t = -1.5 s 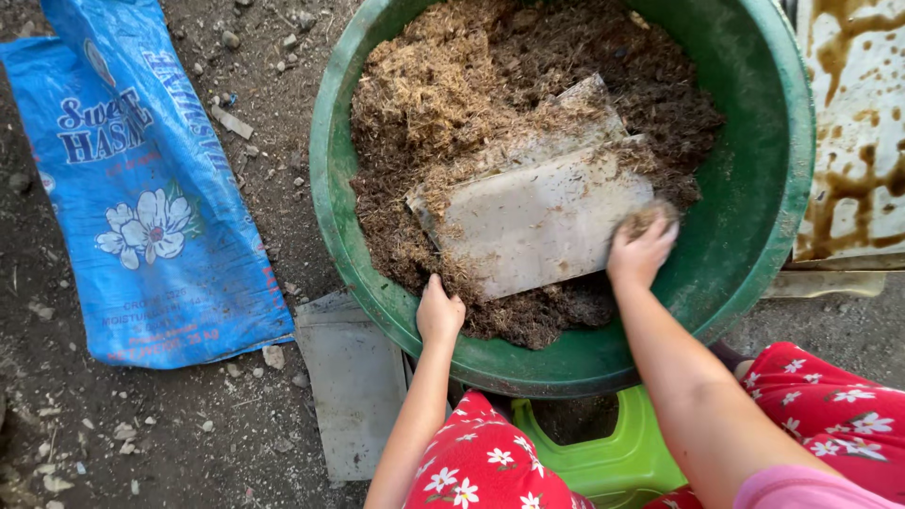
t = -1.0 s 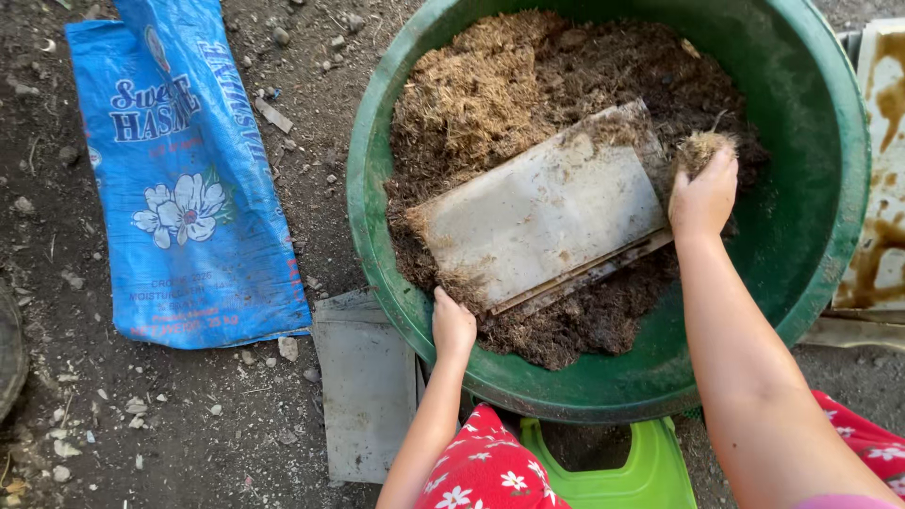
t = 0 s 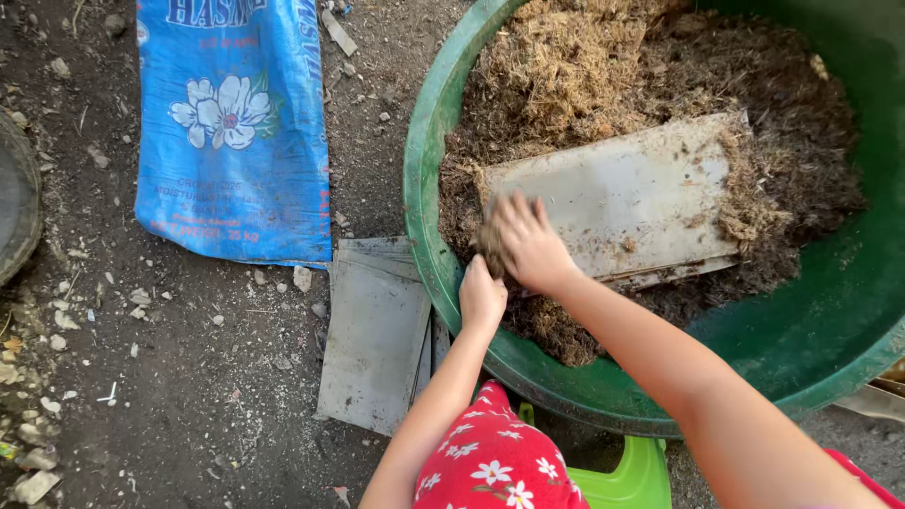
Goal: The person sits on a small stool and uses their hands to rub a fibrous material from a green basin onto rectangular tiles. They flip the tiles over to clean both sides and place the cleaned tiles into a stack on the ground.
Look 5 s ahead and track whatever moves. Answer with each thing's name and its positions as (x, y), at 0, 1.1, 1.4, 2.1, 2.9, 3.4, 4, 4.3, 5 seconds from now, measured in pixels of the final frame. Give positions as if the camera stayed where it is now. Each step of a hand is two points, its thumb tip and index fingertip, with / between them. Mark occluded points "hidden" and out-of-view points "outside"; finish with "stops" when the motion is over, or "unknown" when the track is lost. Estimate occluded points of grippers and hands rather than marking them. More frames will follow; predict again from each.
pale rectangular tile: (611, 202) (595, 204) (592, 207) (683, 148) (593, 181) (595, 183) (609, 179) (556, 172) (553, 193)
clump of brown fiber: (495, 240) (740, 195) (744, 175) hidden hidden hidden (724, 69) (732, 137) (711, 152)
left hand: (499, 276)/(487, 266) (478, 235)/(461, 217) (490, 237)/(469, 218) (535, 172)/(529, 139) (471, 238)/(470, 216) (505, 254)/(493, 242) (515, 231)/(509, 226) (475, 251)/(468, 236) (478, 270)/(450, 250)
right hand: (499, 248)/(491, 212) (685, 201)/(710, 173) (717, 166)/(743, 159) (851, 103)/(812, 98) (821, 154)/(772, 153) (523, 121)/(516, 40) (698, 98)/(717, 30) (708, 158)/(701, 111) (671, 165)/(693, 142)

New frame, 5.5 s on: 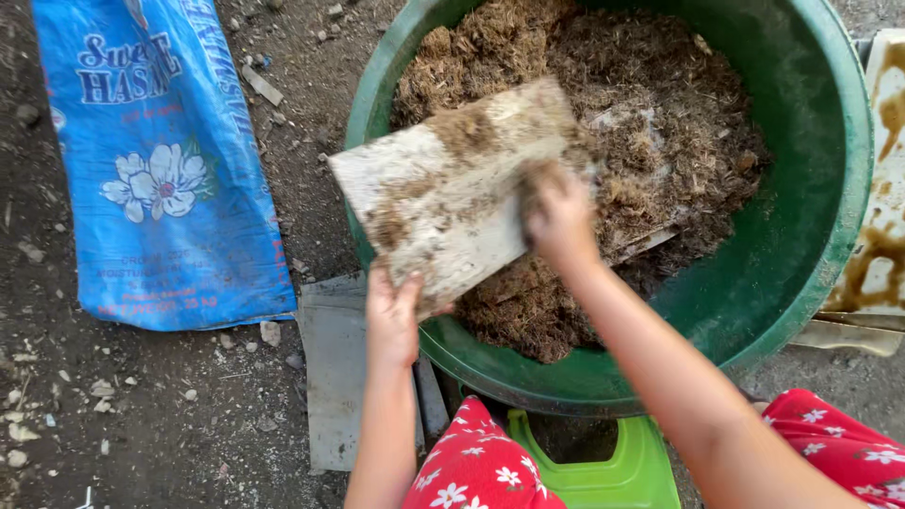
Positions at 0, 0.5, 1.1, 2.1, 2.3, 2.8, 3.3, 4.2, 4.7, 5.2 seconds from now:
pale rectangular tile: (460, 191) (306, 234) (438, 199) (440, 164) (449, 145) (458, 199) (501, 151) (547, 144) (519, 162) (499, 163)
clump of brown fiber: (544, 191) (609, 154) (552, 259) (506, 181) (440, 146) (547, 132) (468, 55) outside (570, 128) (529, 12)
left hand: (413, 279)/(403, 258) (256, 329)/(225, 279) (373, 240)/(350, 207) (405, 205)/(376, 164) (408, 192)/(360, 131) (413, 241)/(366, 180) (452, 188)/(402, 111) (490, 175)/(457, 92) (470, 211)/(424, 131) (456, 207)/(412, 144)
right hand: (532, 202)/(525, 173) (571, 176)/(581, 153) (521, 258)/(567, 242) (495, 147)/(498, 131) (435, 119)/(465, 81) (530, 138)/(545, 122) (465, 70)/(475, 45) (516, 4)/outside (560, 115)/(577, 110) (508, 32)/(520, 10)

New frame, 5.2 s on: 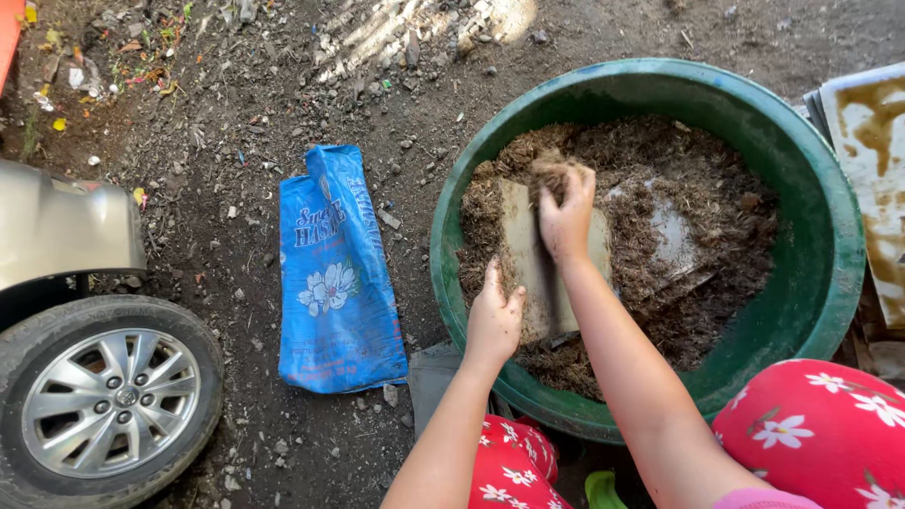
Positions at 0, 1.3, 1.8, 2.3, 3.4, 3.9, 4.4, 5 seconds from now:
pale rectangular tile: (544, 262) (538, 215) (528, 214) (529, 225) (524, 260) (520, 269) (568, 222) (563, 192)
clump of brown fiber: (554, 175) (503, 204) (533, 249) (504, 128) (495, 191) (607, 219) (497, 184) (578, 216)
left hand: (519, 290)/(491, 258) (461, 208)/(484, 208) (461, 207)/(471, 182) (482, 203)/(483, 185) (478, 286)/(444, 250) (473, 292)/(444, 260) (489, 213)/(491, 205) (518, 180)/(528, 182)
right hand: (543, 188)/(549, 175) (495, 210)/(500, 196) (521, 254)/(527, 243) (488, 130)/(496, 118) (488, 198)/(492, 192) (592, 215)/(602, 215) (490, 185)/(503, 175) (565, 219)/(575, 208)

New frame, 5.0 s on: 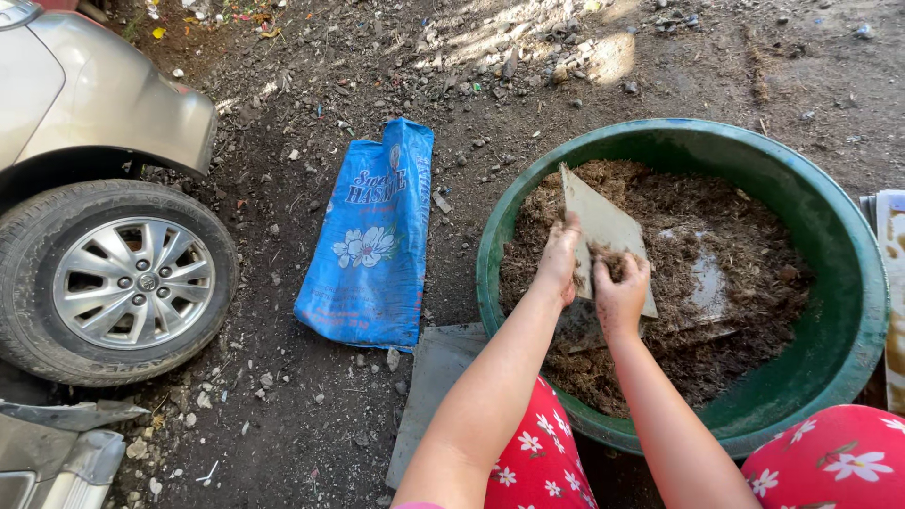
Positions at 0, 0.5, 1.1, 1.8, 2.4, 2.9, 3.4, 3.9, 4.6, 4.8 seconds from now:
pale rectangular tile: (605, 240) (608, 225) (606, 250) (607, 253) (522, 253) (515, 263) (548, 273) (549, 280) (576, 283) (577, 272)
clump of brown fiber: (611, 264) (616, 242) (628, 283) (699, 257) hidden hidden hidden (595, 305) (613, 243) hidden
left hand: (572, 218)/(576, 223) (590, 251)/(570, 222) (592, 261)/(574, 243) (571, 265)/(569, 253) (488, 264)/(481, 249) (470, 276)/(460, 255) (508, 278)/(505, 264) (517, 276)/(497, 251) (558, 281)/(540, 236) (562, 275)/(545, 231)
right hand: (599, 263)/(609, 258) (607, 241)/(627, 231) (636, 263)/(653, 255) (681, 237)/(689, 233) (678, 343)/(701, 347) (584, 414)/(647, 392) (595, 417)/(641, 399) (592, 294)/(594, 281) (612, 223)/(608, 220) (603, 224)/(602, 212)

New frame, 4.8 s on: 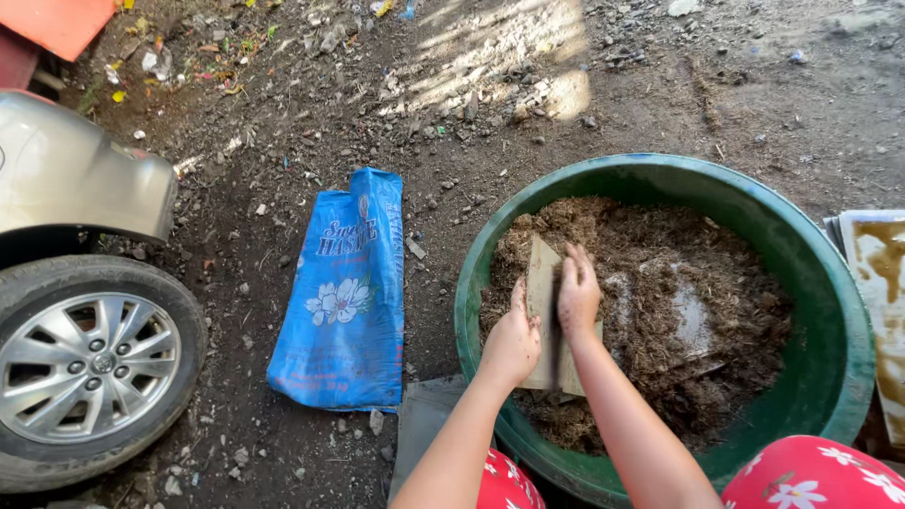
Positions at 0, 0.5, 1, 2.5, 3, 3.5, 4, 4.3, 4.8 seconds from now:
pale rectangular tile: (549, 314) (577, 333) (549, 291) (559, 273) (537, 299) (501, 295) (329, 347) (352, 473) (435, 462)
left hand: (534, 319)/(514, 276) (555, 341)/(545, 300) (533, 295)/(512, 260) (552, 240)/(541, 252) (514, 256)/(507, 249) (492, 256)/(485, 247) (295, 383)/(306, 372) outside outside/(421, 508)
right hand: (569, 262)/(568, 250) (638, 279)/(629, 279) (617, 294)/(623, 291) (578, 277)/(570, 261) (614, 321)/(629, 301) (626, 327)/(635, 315) (625, 327)/(634, 307) (645, 323)/(652, 312) (667, 326)/(676, 310)

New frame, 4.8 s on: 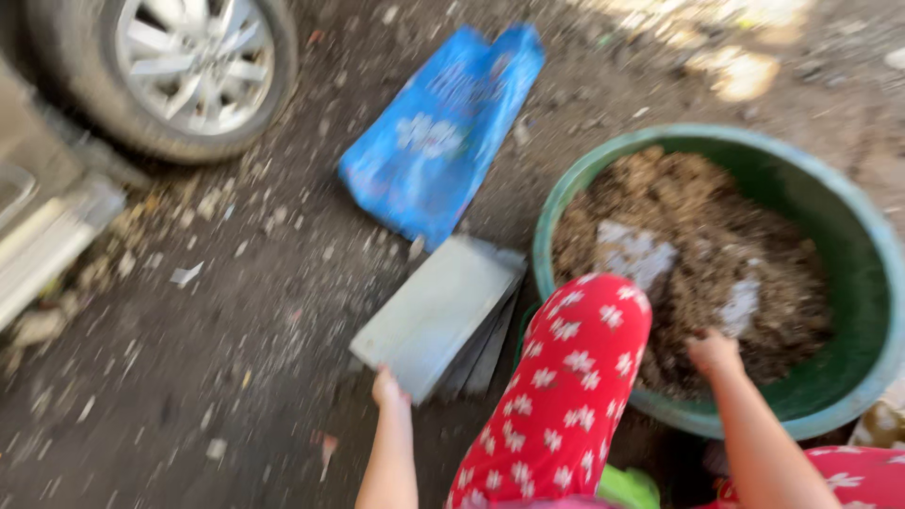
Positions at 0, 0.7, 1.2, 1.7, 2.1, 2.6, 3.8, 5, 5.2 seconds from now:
pale rectangular tile: (436, 317) (497, 286) stops
stained rectangular tile: (674, 280) (674, 280) (674, 280) (674, 280) (674, 280) (674, 280) (711, 306) (740, 215) (727, 195)
left hand: (375, 351)/(391, 349) (596, 170)/(580, 147) (593, 295)/(565, 282) (589, 304)/(559, 289) (590, 307)/(558, 289) (580, 304)/(566, 302) (586, 268)/(578, 254) (609, 180)/(593, 186) (585, 157)/(575, 154)
right hand: (678, 327)/(691, 321) (578, 369)/(570, 353) (536, 362)/(537, 349) (544, 374)/(551, 361) (577, 383)/(578, 371) (567, 384)/(584, 382) (564, 399)/(569, 402) (659, 378)/(720, 386) (677, 389)/(745, 406)

